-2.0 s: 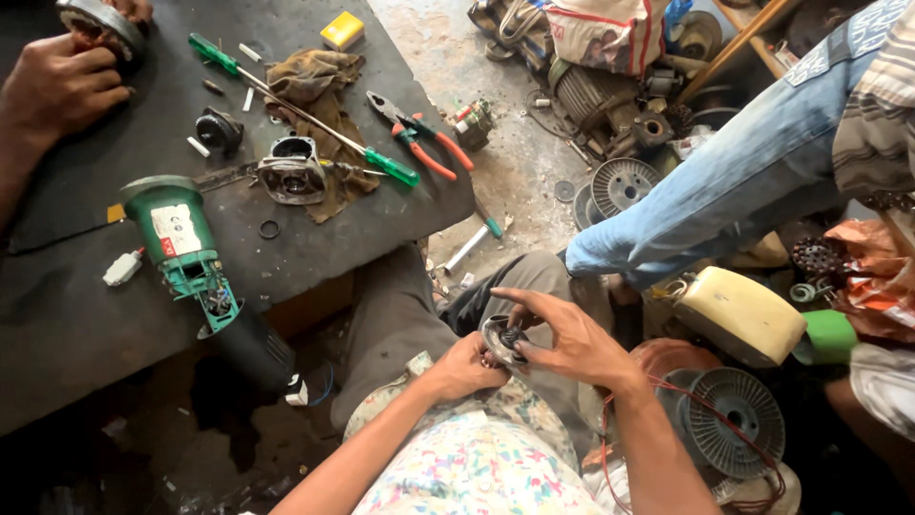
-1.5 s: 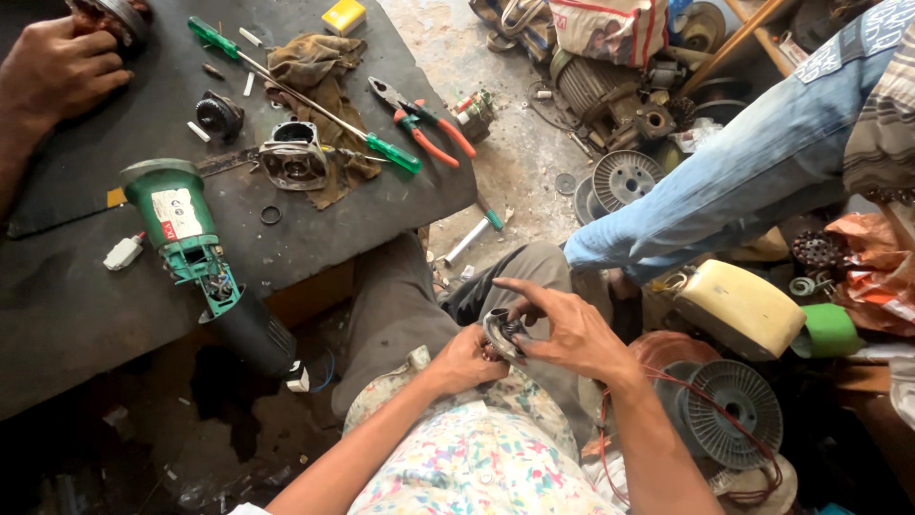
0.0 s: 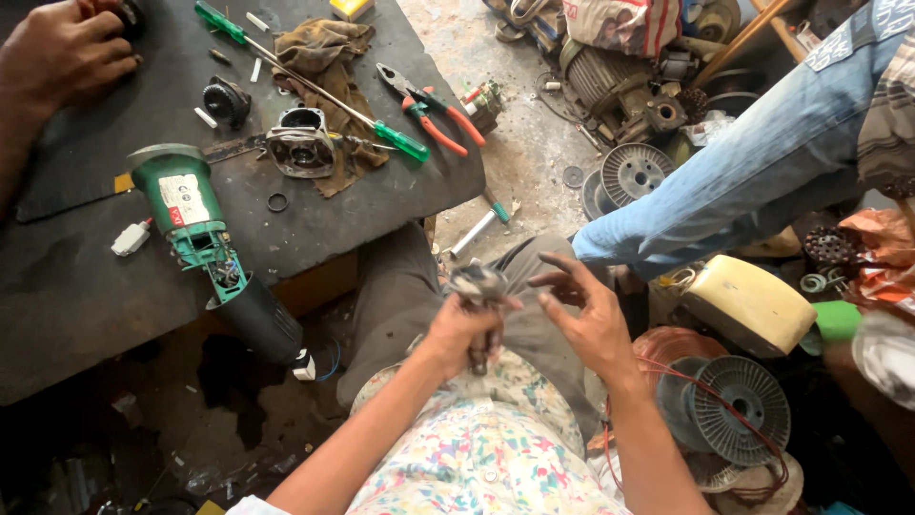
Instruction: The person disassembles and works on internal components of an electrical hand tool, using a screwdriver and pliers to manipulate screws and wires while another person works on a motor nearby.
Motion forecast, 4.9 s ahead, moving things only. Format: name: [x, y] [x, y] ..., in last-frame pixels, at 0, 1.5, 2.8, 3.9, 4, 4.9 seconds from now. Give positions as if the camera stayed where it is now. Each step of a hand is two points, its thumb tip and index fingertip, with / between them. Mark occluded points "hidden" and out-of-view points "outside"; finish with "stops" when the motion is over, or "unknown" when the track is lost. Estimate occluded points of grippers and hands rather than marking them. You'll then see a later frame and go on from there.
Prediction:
grinder armature with round gear head: [479, 308] [439, 269] stops
left hand: [503, 318]/[513, 306] [455, 256]/[464, 237] [446, 253]/[453, 235] [431, 252]/[447, 239] stops
right hand: [540, 298]/[541, 255] [490, 365]/[475, 344] [480, 326]/[491, 306] [482, 318]/[489, 294] [484, 319]/[490, 294] [486, 323]/[498, 302]

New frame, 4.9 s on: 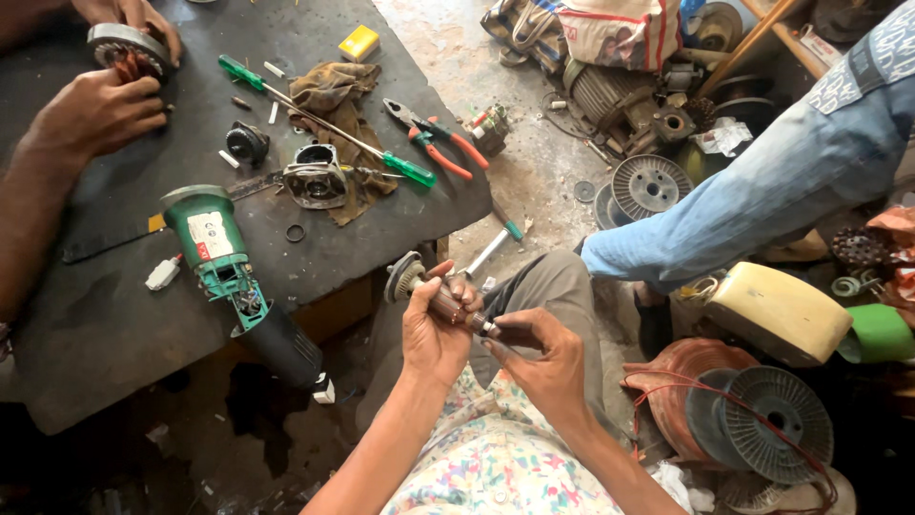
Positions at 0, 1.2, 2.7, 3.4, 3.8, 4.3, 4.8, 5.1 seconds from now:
grinder armature with round gear head: [442, 299] [452, 313] [462, 343] [424, 338] [439, 340] [457, 344] [461, 345] [464, 346]
steel open-ended spanner: hidden hidden [619, 322] [381, 145] [388, 142] stops
shiny double open-ended spanner: hidden hidden [661, 225] [661, 225] [604, 232] [538, 287] [481, 336] [483, 338]
left hand: [434, 279]/[448, 265] [459, 293]/[473, 284] [486, 360]/[495, 349] [448, 362]/[453, 352] [459, 365]/[466, 356] [468, 363]/[465, 357] stops
right hand: [490, 346]/[501, 324] [501, 366]/[492, 346] [613, 341]/[605, 324] [408, 148]/[398, 130] [588, 215]/[550, 186] [562, 295]/[527, 264] [492, 351]/[475, 313] [492, 347]/[473, 313]

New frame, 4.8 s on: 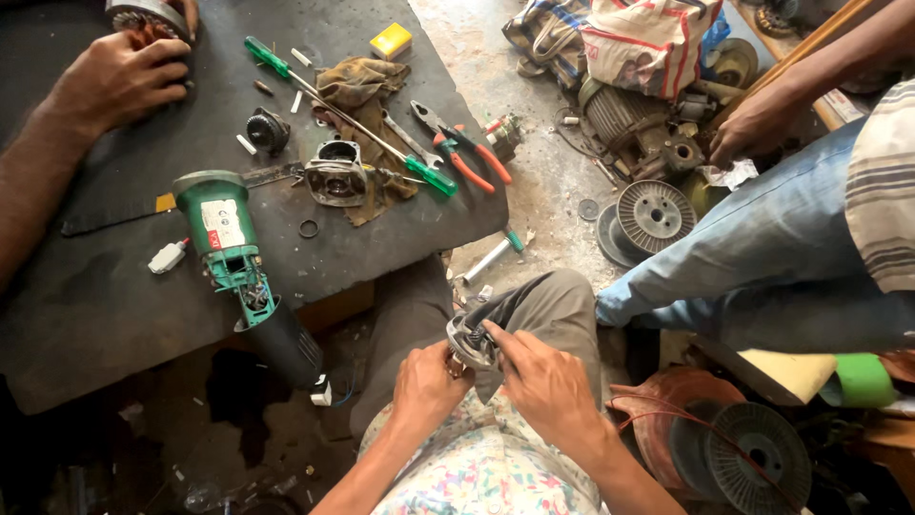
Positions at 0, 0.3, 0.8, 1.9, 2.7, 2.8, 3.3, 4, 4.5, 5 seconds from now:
grinder armature with round gear head: [466, 351] [469, 352] [472, 357] [450, 363] [460, 363] [451, 367] [439, 359] [503, 355] [472, 356] [444, 361]
shiny double open-ended spanner: [486, 343] [489, 346] [489, 352] [562, 347] [580, 424] stops
left hand: [466, 367]/[458, 361] [467, 371]/[461, 364] [465, 383]/[458, 377] [465, 383]/[462, 367] [472, 374]/[483, 359] [464, 373]/[473, 361] [445, 359]/[451, 357] [498, 327]/[532, 348] [482, 336]/[505, 349] [469, 366]/[478, 362]
right hand: [501, 361]/[488, 321] [502, 358]/[486, 321] [499, 359]/[485, 329] [557, 351]/[555, 324] [600, 365]/[603, 349] [649, 333]/[642, 321] [790, 358]/[779, 358] [560, 387]/[557, 352] [554, 355]/[550, 335] [549, 333]/[548, 324]

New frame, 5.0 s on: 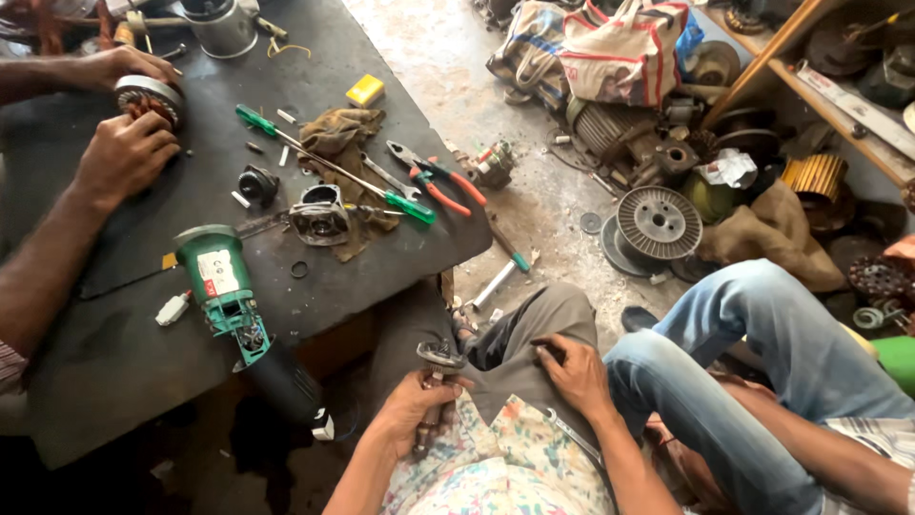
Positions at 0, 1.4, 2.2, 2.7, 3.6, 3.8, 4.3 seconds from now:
grinder armature with round gear head: [433, 388] [428, 391] [429, 387] [428, 389] [429, 387] [429, 386] [417, 397]
left hand: [457, 391]/[467, 385] [448, 391]/[457, 388] [448, 391]/[460, 390] [449, 394]/[459, 392] [449, 391]/[458, 390] [450, 392]/[458, 391] [440, 396]/[448, 393]
right hand: [539, 350]/[537, 341] [540, 349]/[536, 342] [542, 349]/[538, 340] [542, 353]/[538, 344] [542, 354]/[538, 343] [543, 353]/[539, 344] [561, 347]/[557, 335]

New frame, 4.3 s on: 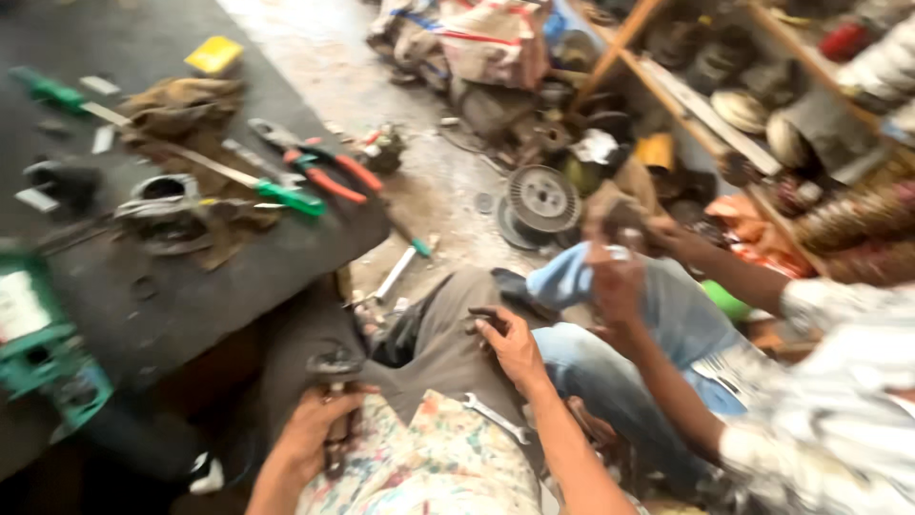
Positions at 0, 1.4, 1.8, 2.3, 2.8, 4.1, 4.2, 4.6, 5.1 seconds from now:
grinder armature with round gear head: [336, 408] [346, 403] [341, 410] [320, 372] [328, 359] [371, 355] [372, 354] [381, 357] [386, 353]
heavy dark pipe wrench: [623, 225] [542, 243] [603, 233] [471, 319] [421, 383] [451, 397] [449, 392] [459, 400] [461, 403]
left hand: [362, 401]/[370, 395] [373, 398]/[381, 395] [371, 409]/[378, 398] [362, 375]/[370, 338] [389, 387]/[374, 334] [432, 386]/[426, 356] [434, 383]/[428, 354] [439, 383]/[431, 352] [445, 383]/[438, 354]
right hand: [481, 328]/[476, 316] [545, 258]/[542, 218] [594, 240]/[602, 210] [466, 302]/[463, 272] [415, 425]/[396, 363] [431, 439]/[425, 338] [419, 439]/[428, 339] [444, 433]/[433, 333] [435, 439]/[431, 337]

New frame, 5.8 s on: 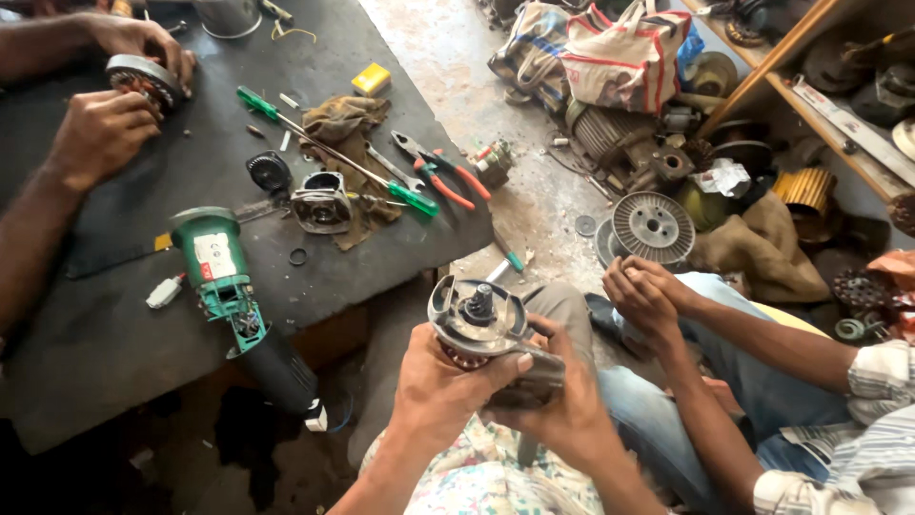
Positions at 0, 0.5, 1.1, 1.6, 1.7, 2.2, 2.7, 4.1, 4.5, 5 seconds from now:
grinder armature with round gear head: [476, 326] [470, 327] [465, 317] [466, 320] [465, 319] [457, 317] [452, 313] [441, 305] [437, 300] [425, 298]
heavy dark pipe wrench: [532, 381] [531, 384] [527, 370] [530, 378] [527, 371] [526, 369] [522, 371] [515, 366] [512, 361] [503, 357]
left hand: [523, 366]/[522, 341] [522, 364]/[519, 337] [518, 354]/[513, 331] [516, 355]/[514, 332] [518, 353]/[514, 329] [510, 350]/[508, 327] [506, 344]/[501, 324] [497, 336]/[488, 319] [496, 335]/[488, 315] [480, 328]/[469, 308]
right hand: [492, 416]/[526, 321] [503, 419]/[515, 323] [499, 409]/[515, 328] [504, 412]/[511, 325] [490, 407]/[518, 322] [496, 408]/[509, 321] [498, 407]/[503, 325] [490, 397]/[487, 326] [482, 400]/[497, 318] [484, 395]/[481, 334]

